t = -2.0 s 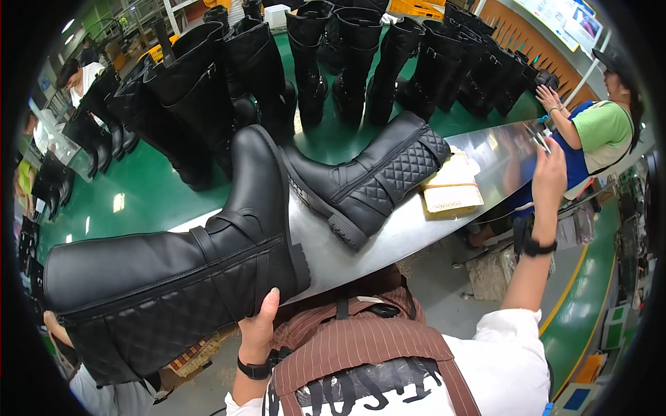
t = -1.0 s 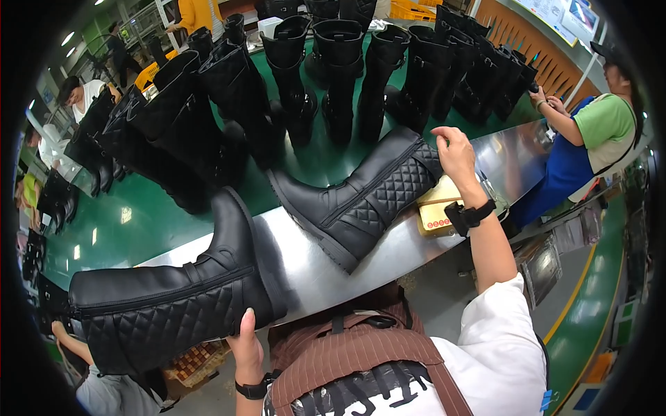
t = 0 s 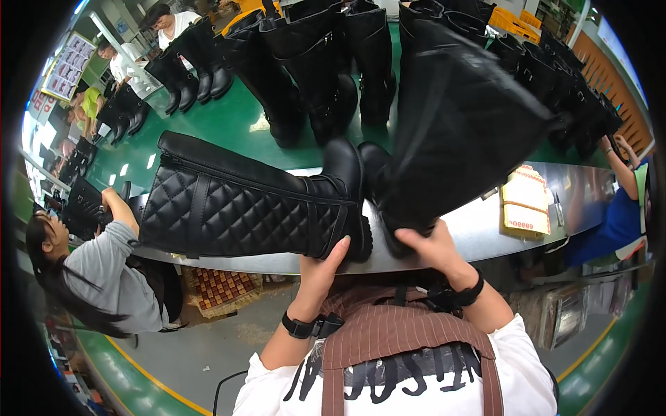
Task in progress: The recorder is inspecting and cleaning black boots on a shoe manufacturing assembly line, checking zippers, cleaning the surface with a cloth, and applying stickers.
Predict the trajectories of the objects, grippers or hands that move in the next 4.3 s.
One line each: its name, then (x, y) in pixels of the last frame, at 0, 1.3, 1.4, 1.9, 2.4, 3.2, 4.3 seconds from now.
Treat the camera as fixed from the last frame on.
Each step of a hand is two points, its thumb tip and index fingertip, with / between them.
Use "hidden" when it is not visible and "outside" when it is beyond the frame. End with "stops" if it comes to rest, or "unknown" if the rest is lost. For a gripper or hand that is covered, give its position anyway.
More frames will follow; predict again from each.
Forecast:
black quilted tall boot: (260, 211) (293, 213) (293, 215) (299, 218) (315, 226) (320, 220) (320, 230)
black quilted tall boot: (447, 135) (459, 193) (458, 191) (457, 185) (454, 197) stops
left hand: (347, 240)/(339, 222) (344, 247)/(364, 225) (346, 247)/(362, 225) (357, 247)/(370, 227) (354, 235)/(382, 237) (373, 238)/(370, 218) (413, 252)/(429, 223)
right hand: (398, 232)/(405, 211) (450, 237)/(422, 218) (445, 235)/(423, 220) (452, 226)/(435, 217) (437, 220)/(418, 219) (543, 228)/(544, 227) (531, 231)/(534, 227)

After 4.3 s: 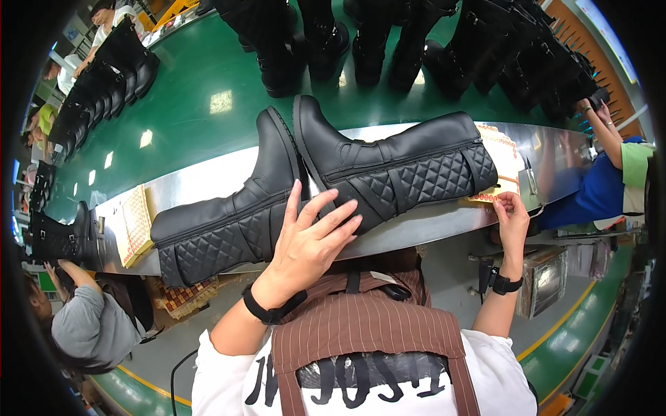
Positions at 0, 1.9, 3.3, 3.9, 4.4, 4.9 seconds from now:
black quilted tall boot: (395, 172) (395, 172) (400, 150) (381, 148) stops
small tan cleaning block: hidden (521, 162) (521, 162) (474, 188) (433, 209) (429, 200)
left hand: (347, 241)/(362, 207) (321, 259)/(335, 230) (324, 239)/(340, 212) (334, 235)/(352, 210) (336, 231)/(355, 208) (340, 233)/(357, 207)
right hand: (497, 201)/(501, 197) (525, 155)/(530, 153) (472, 122)/(484, 112) (436, 170)/(446, 168) (442, 227)/(450, 230) (406, 206)/(418, 192)

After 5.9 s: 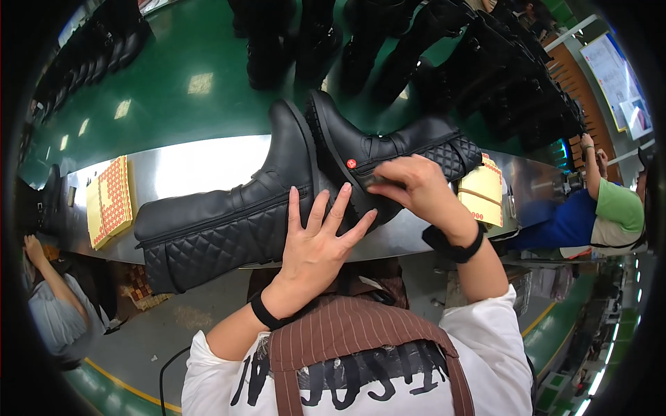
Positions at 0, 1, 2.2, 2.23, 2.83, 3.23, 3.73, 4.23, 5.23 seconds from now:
small tan cleaning block: (375, 181) (399, 164) (384, 175) (387, 177) (406, 181) (412, 175) (514, 191) (504, 202) (504, 202)
right hand: (377, 191)/(387, 180) (389, 174)/(402, 166) (380, 176)/(396, 178) (377, 180)/(394, 181) (392, 191)/(408, 191) (396, 189)/(411, 184) (518, 186)/(520, 187) (473, 227)/(479, 219) (472, 223)/(480, 216)

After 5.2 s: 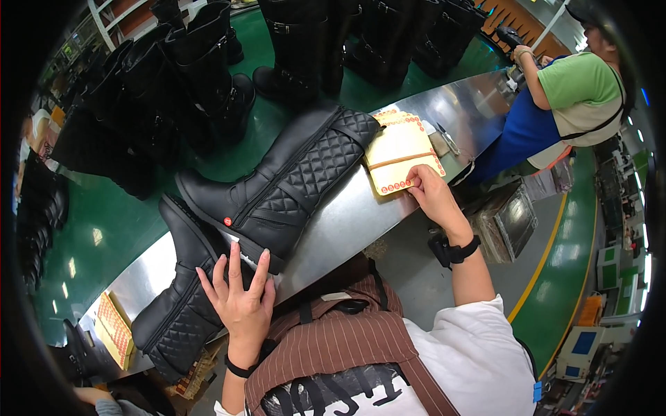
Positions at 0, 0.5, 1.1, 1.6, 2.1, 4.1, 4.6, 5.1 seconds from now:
black quilted tall boot: (187, 300) (187, 300) (187, 300) (187, 300) (187, 300) (50, 292) (36, 138) (51, 153)
black quilted tall boot: (283, 182) (283, 182) (283, 182) (283, 182) (283, 182) (54, 279) (51, 131) (60, 141)
round red sticker: (413, 182) (413, 183) (413, 181) (325, 186) (204, 255) hidden hidden hidden
right hand: (411, 188)/(413, 177) (412, 189)/(413, 176) (414, 189)/(413, 179) (327, 188)/(332, 183) (210, 254)/(209, 246) (301, 241)/(304, 237) (305, 252)/(310, 248) (300, 255)/(309, 251)

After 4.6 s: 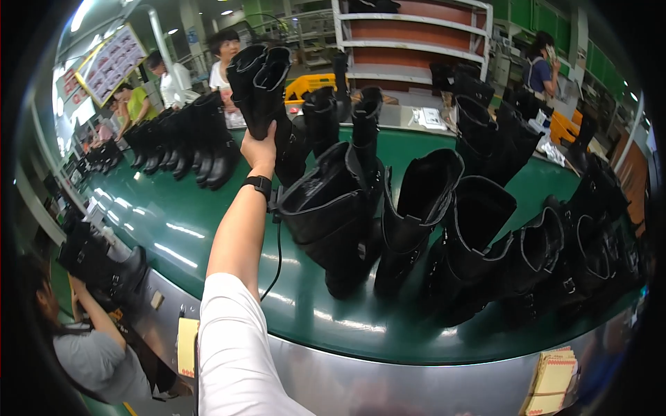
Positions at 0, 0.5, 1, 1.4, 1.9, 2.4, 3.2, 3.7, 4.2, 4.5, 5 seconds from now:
black quilted tall boot: (250, 94) (260, 130) (258, 138) (242, 64) (116, 185) (214, 213) (191, 237) hidden hidden hidden hidden
black quilted tall boot: (277, 109) (279, 129) (280, 134) (263, 69) (139, 180) (240, 228) (230, 233) hidden hidden hidden hidden
black quilted tall boot: (473, 130) (473, 130) (473, 130) (473, 130) (473, 130) (473, 130) (473, 130) (452, 108) (448, 109) (501, 72) hidden
black quilted tall boot: (512, 146) (512, 146) (512, 146) (512, 146) (512, 146) (512, 146) (512, 146) (496, 141) (496, 108) (624, 138) (496, 399)
left hand: (273, 123)/(260, 126) (278, 159)/(245, 161) (339, 169)/(322, 164) (250, 73)/(239, 72) (115, 174)/(111, 175) (233, 241)/(221, 238) (513, 150)/(490, 88) (510, 152)/(483, 119) (452, 32)/(435, 13) unknown

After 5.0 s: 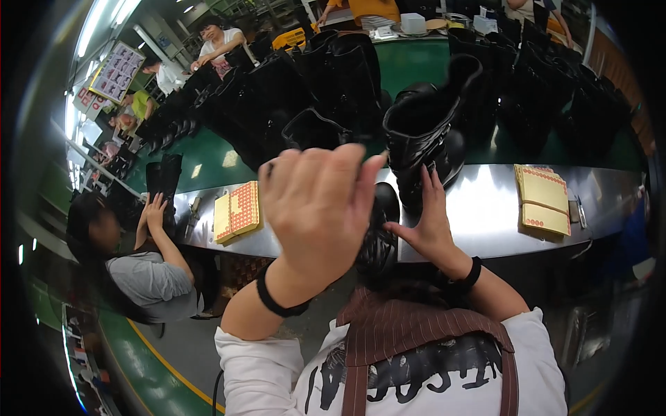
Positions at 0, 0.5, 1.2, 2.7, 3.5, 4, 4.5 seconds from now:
black quilted tall boot: (323, 140) (313, 182) (299, 188) (326, 186) (390, 192) (330, 210) (308, 233)
black quilted tall boot: (427, 130) (429, 121) (506, 182) (469, 183) (448, 204) (472, 248) (484, 278)
left hand: (381, 160)/(370, 150) (268, 124)/(261, 84) (301, 250)/(263, 210) (363, 219)/(381, 200) (353, 194)/(367, 180) (365, 211)/(387, 206) (356, 230)/(378, 224)
right hand: (389, 221)/(425, 165) (415, 171)/(448, 128) (447, 240)/(458, 220) (454, 221)/(427, 207) (455, 196)/(455, 165) (441, 202)/(428, 192) (421, 191)/(422, 115)

